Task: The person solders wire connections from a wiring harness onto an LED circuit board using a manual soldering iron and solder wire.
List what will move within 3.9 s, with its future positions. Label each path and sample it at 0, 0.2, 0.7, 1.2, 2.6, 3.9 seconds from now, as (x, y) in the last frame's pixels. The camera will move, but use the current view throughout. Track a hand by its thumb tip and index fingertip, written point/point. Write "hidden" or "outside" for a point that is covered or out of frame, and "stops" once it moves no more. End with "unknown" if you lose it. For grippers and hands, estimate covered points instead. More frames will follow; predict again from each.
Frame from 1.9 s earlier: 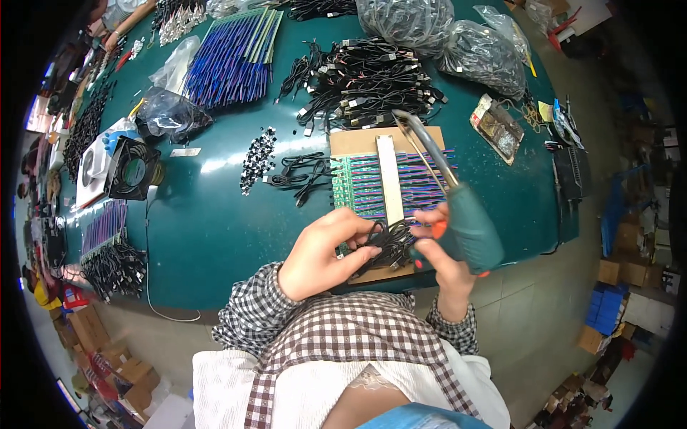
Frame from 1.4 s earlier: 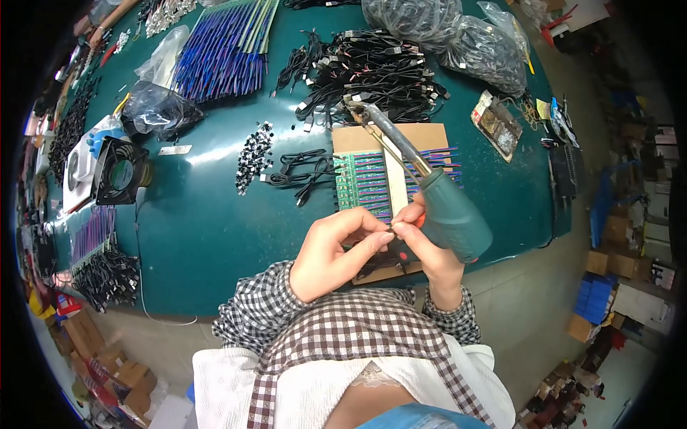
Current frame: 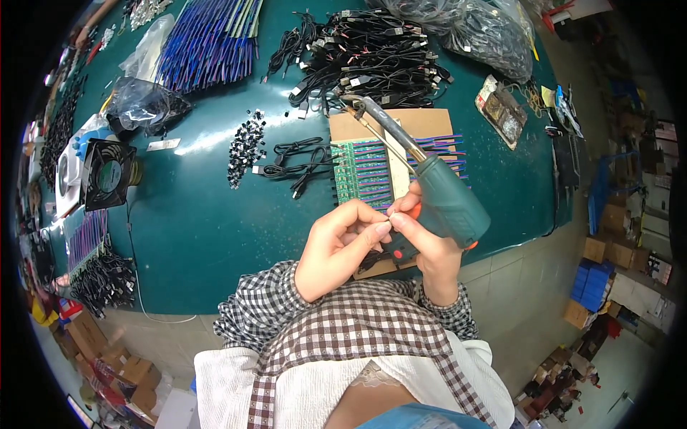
green soldering gun: (438, 182) (442, 183) (452, 196) (441, 216) (457, 224) (458, 230)
coiled black USB cable: (365, 238) (369, 238) (367, 238) (364, 238) (320, 186) (308, 197)
left hand: (383, 229)/(384, 225) (386, 229)/(386, 226) (382, 225)/(382, 226) (385, 229)/(383, 233) (339, 177)/(334, 175) (329, 190)/(324, 186)
right hand: (396, 217)/(411, 183) (399, 215)/(415, 185) (400, 220)/(416, 200) (392, 228)/(410, 216) (440, 246)/(429, 229) (445, 252)/(436, 234)

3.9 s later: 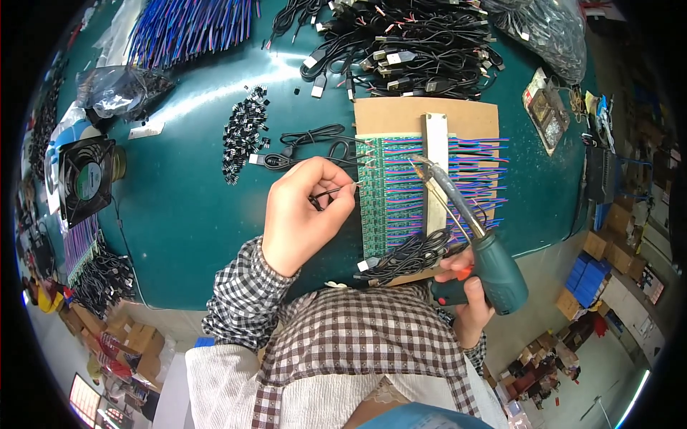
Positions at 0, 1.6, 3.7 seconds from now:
green soldering gun: (489, 255) (474, 257) (468, 258)
coiled black USB cable: (322, 198) (339, 184) hidden
left hand: (349, 191)/(343, 187) (360, 177)/(356, 173) unknown
right hand: (473, 280)/(464, 251) (445, 285)/(445, 261) (445, 282)/(439, 262)

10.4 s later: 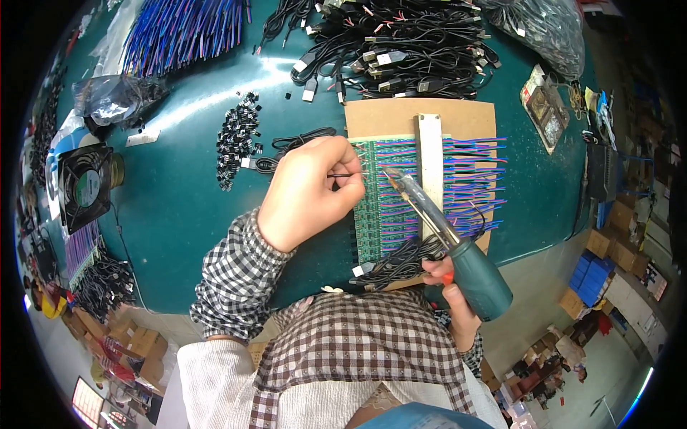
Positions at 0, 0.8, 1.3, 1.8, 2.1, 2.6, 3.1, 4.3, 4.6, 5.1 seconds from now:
green soldering gun: (470, 261) (463, 262) (458, 262) (458, 263) (463, 262) (499, 256) (509, 255) (487, 233) (509, 220) (487, 237)
coiled black USB cable: (337, 180) (335, 187) (335, 188) (335, 188) (336, 186) (331, 180) (307, 194) stops
coiled black USB cable: hidden hidden hidden hidden hidden hidden (398, 248) (379, 274) (398, 287) (395, 270)
right hand: (446, 288)/(440, 260) (435, 290)/(441, 262) (425, 289)/(437, 270) (423, 289)/(438, 270) (431, 288)/(441, 266) (481, 277)/(473, 251) (495, 271)/(484, 252) (431, 251)/(450, 230) (455, 262)/(478, 217) (429, 253)/(460, 223)

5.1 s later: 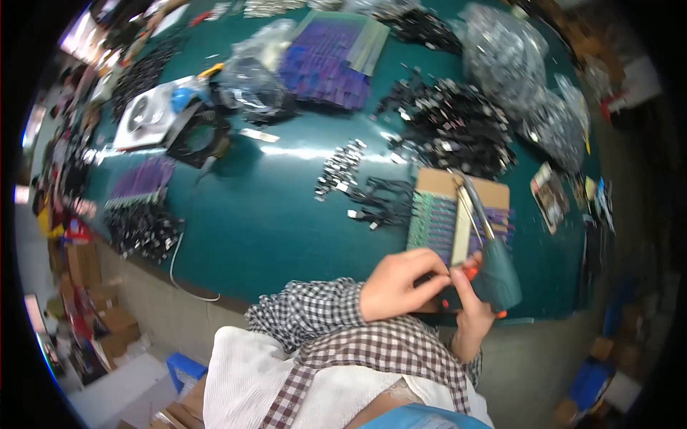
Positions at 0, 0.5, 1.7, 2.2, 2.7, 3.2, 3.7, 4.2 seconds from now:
green soldering gun: (496, 262) (489, 262) (492, 289) (484, 296) (475, 301) stops
coiled black USB cable: (429, 281) (419, 270) (398, 229) stops
left hand: (443, 280)/(440, 273) (437, 266)/(435, 264) (409, 223)/(408, 220) stops
right hand: (455, 272)/(478, 252) (451, 272)/(464, 256) (474, 303)/(472, 283) (464, 311)/(463, 294) (453, 317)/(459, 296) stops

